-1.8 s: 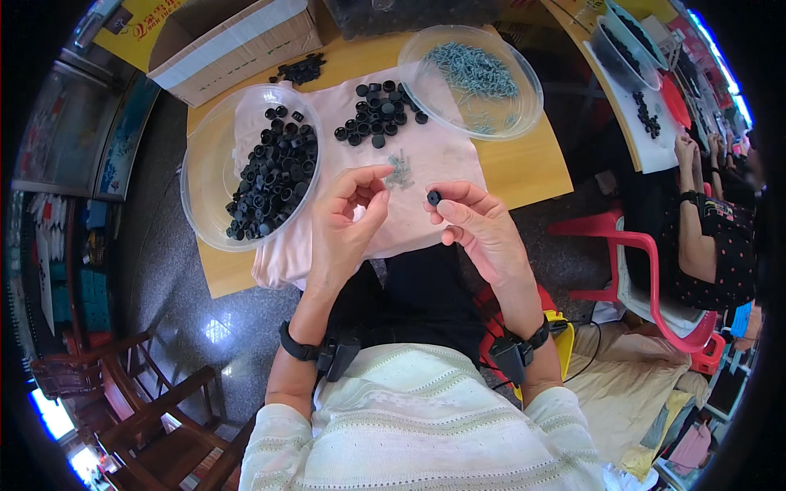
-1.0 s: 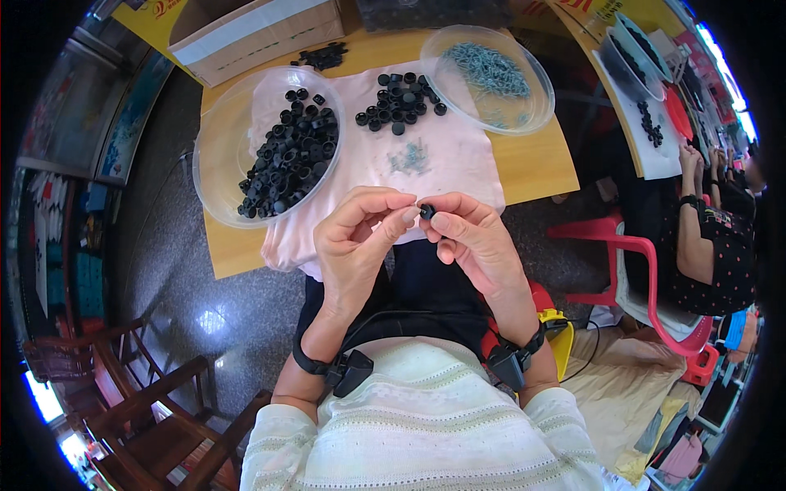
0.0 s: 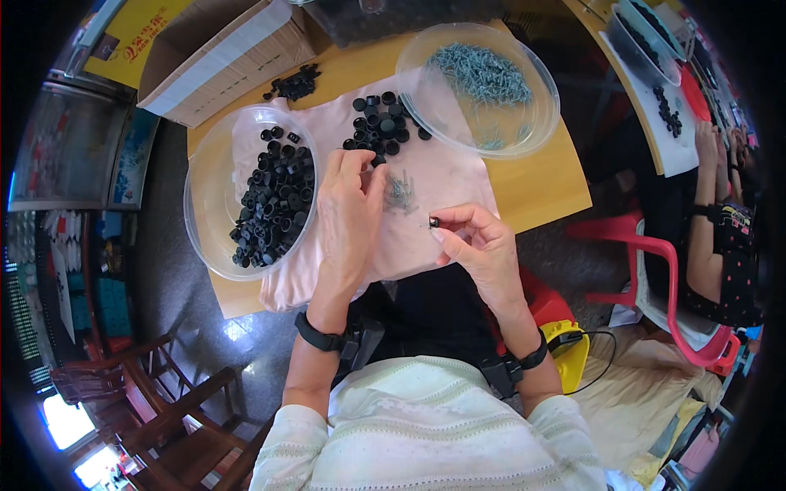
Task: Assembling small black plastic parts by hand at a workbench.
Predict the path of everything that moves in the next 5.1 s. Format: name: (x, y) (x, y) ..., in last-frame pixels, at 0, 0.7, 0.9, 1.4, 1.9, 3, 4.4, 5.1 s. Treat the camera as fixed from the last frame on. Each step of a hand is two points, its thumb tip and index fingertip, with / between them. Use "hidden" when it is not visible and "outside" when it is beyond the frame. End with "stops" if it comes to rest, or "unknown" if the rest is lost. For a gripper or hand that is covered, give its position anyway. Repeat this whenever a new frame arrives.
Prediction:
small black plastic insert: (435, 222) (425, 277) (416, 285) (387, 292) (392, 287) (401, 276) outside hidden
round black plastic cap: hidden (392, 277) (382, 286) (362, 285) (380, 280) (392, 279) outside hidden
left hand: (382, 170)/(371, 156) (381, 288)/(382, 259) (374, 295)/(373, 271) (346, 293)/(352, 271) (373, 292)/(365, 264) (387, 291)/(381, 270) (390, 248)/(387, 237) (388, 227)/(390, 217)
right hand: (438, 235)/(434, 218) (437, 293)/(426, 264) (430, 302)/(419, 271) (399, 304)/(396, 281) (404, 300)/(405, 280) (412, 296)/(409, 275) outside (462, 212)/(456, 195)

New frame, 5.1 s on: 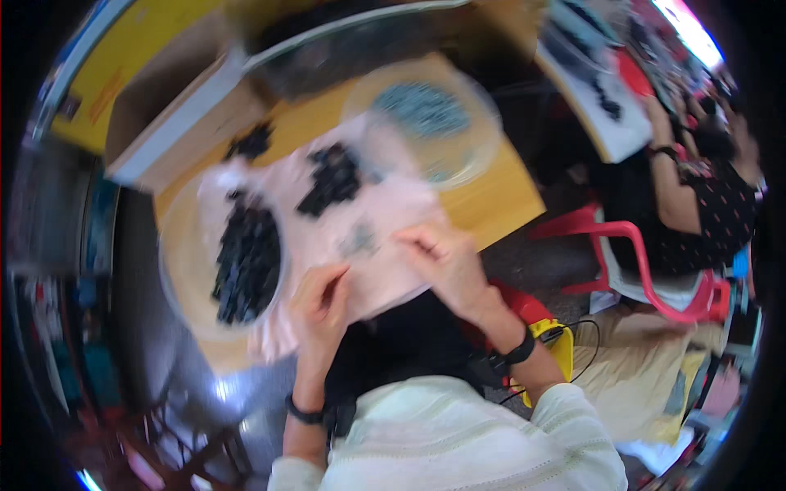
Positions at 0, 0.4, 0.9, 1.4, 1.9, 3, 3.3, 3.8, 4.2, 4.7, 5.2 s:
handful of black plastic parts: hidden hidden hidden hidden hidden hidden (253, 289) (240, 276) (239, 261) (228, 261) (235, 247)
left hand: (343, 277)/(342, 268) (311, 284)/(303, 279) (311, 287)/(310, 282) (337, 292)/(333, 281) (346, 301)/(340, 293) (246, 322)/(221, 286) (253, 303)/(224, 266) (248, 298)/(229, 258) (248, 282)/(230, 253) (234, 271)/(221, 244) (244, 256)/(230, 235)
right hand: (407, 250)/(398, 236) (566, 158)/(572, 141) (572, 131)/(579, 111) (372, 275)/(366, 260) (342, 256)/(342, 250) (268, 301)/(253, 293) (279, 304)/(267, 294) (254, 268)/(243, 260) (257, 263)/(245, 243) (247, 269)/(236, 247) (259, 256)/(249, 235)

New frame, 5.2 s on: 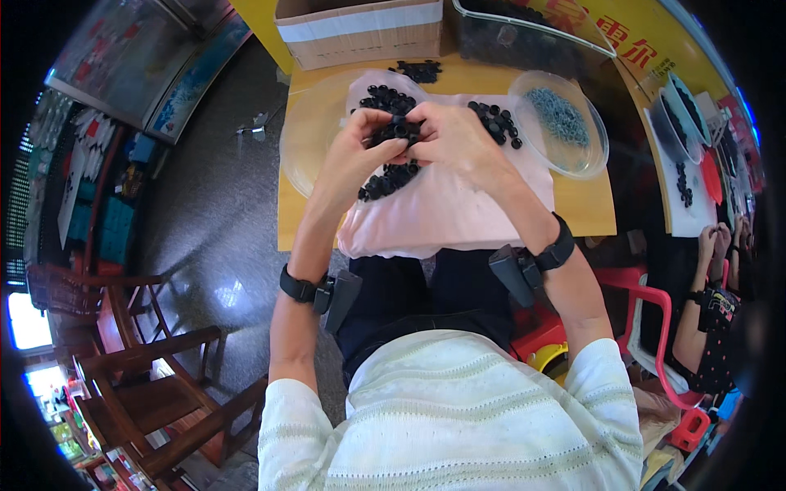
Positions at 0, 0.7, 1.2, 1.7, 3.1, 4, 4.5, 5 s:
handful of black plastic parts: (395, 131) (468, 154) (469, 161) (464, 155) stops
small black plastic insert: hidden hidden hidden (447, 197) (450, 197) (489, 238) (503, 242) (513, 223)
left hand: (405, 140)/(394, 121) (459, 173)/(461, 146) (456, 192)/(453, 167) (439, 189)/(450, 174) (438, 209)/(446, 189) (478, 241)/(473, 226) (490, 239)/(489, 227) (469, 192)/(471, 185)
right hand: (414, 150)/(410, 130) (476, 174)/(471, 152) (483, 178)/(484, 154) (486, 199)/(488, 184) (457, 206)/(456, 195) (494, 249)/(496, 232) (506, 256)/(509, 236) (517, 231)/(524, 226)

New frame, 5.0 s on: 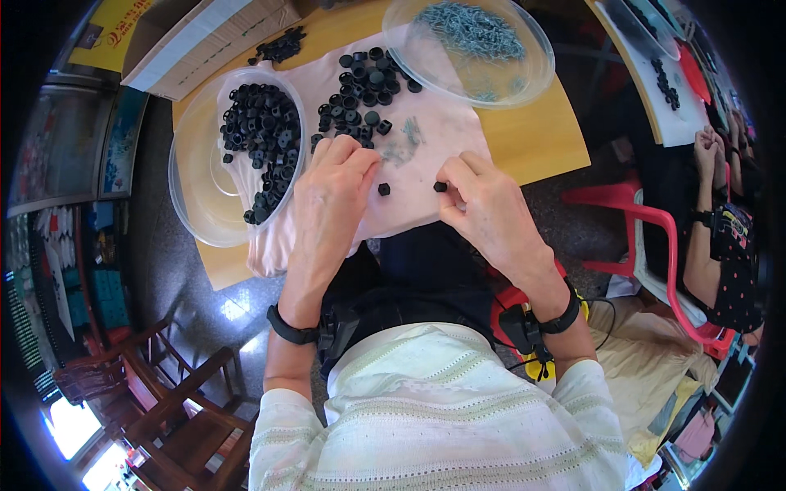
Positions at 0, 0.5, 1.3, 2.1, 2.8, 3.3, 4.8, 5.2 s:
small black plastic insert: (440, 187) (438, 186) (441, 178) (417, 182) (409, 190) (408, 205) (430, 188) (414, 266)
round black plastic cap: (332, 174) (332, 174) (332, 174) (332, 174) (332, 174) (332, 174) (355, 179) (385, 249)
left hand: (372, 166)/(372, 157) (381, 171)/(377, 164) (366, 166)/(365, 154) (383, 187)/(390, 178) (384, 202)/(384, 191) (385, 209)/(390, 203) (358, 190)/(346, 173) (393, 260)/(382, 215)
right hand: (450, 194)/(455, 186) (447, 194)/(449, 186) (451, 191)/(448, 176) (438, 185)/(417, 171) (430, 189)/(413, 183) (423, 209)/(414, 192) (437, 204)/(432, 183) (422, 273)/(415, 246)

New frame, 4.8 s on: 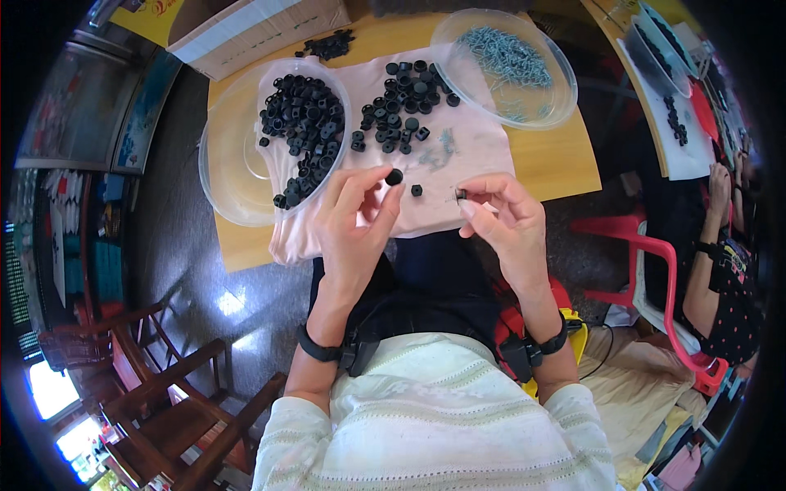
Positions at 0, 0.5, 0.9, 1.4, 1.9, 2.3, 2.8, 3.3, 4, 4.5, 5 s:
small black plastic insert: (461, 194) (449, 255) (458, 275) (435, 261) (430, 208) (426, 187) (432, 191) (444, 196) (446, 194) (453, 194) (460, 202)
round black plastic cap: (393, 177) (423, 240) (420, 287) (392, 289) (404, 212) (410, 186) (423, 182) (437, 194) (442, 194) (448, 195) (458, 203)
left hand: (390, 190)/(382, 171) (424, 254)/(420, 210) (420, 280)/(421, 246) (386, 271)/(391, 243) (383, 212)/(397, 192) (388, 196)/(400, 179) (408, 199)/(409, 175) (422, 207)/(425, 182) (429, 209)/(430, 185) (436, 208)/(434, 196) (447, 215)/(444, 204)
right hand: (465, 210)/(462, 190) (453, 266)/(451, 238) (468, 287)/(461, 258) (441, 279)/(439, 247) (441, 224)/(439, 201) (438, 201)/(437, 180) (444, 201)/(443, 181) (459, 206)/(453, 187) (462, 205)/(459, 184) (454, 210)/(457, 182) (463, 214)/(468, 192)

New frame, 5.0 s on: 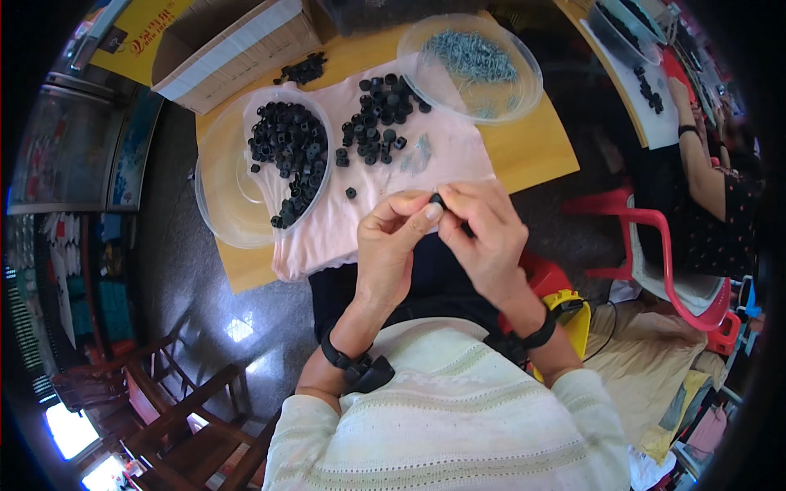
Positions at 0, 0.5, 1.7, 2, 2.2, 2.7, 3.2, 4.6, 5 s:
small black plastic insert: (441, 200) (465, 77) hidden hidden hidden hidden hidden hidden hidden
round black plastic cap: (436, 201) (462, 79) hidden hidden hidden hidden hidden hidden hidden
small black plastic insert: (351, 193) (351, 193) (421, 219) (439, 187) (437, 180) (430, 193) (432, 209) (428, 210) (450, 182)
left hand: (430, 214)/(426, 204) (360, 230)/(356, 218) (411, 230)/(415, 210) (384, 191)/(379, 180) (382, 190)/(378, 187) (413, 206)/(407, 200) (414, 228)/(412, 224) (417, 216)/(413, 213) (411, 180)/(405, 165)
right hand: (446, 212)/(446, 191) (464, 95)/(466, 75) (435, 216)/(421, 208) (453, 189)/(439, 178) (452, 179)/(435, 171) (445, 189)/(428, 186) (447, 204)/(433, 204) (438, 216)/(432, 200) (455, 195)/(450, 179)

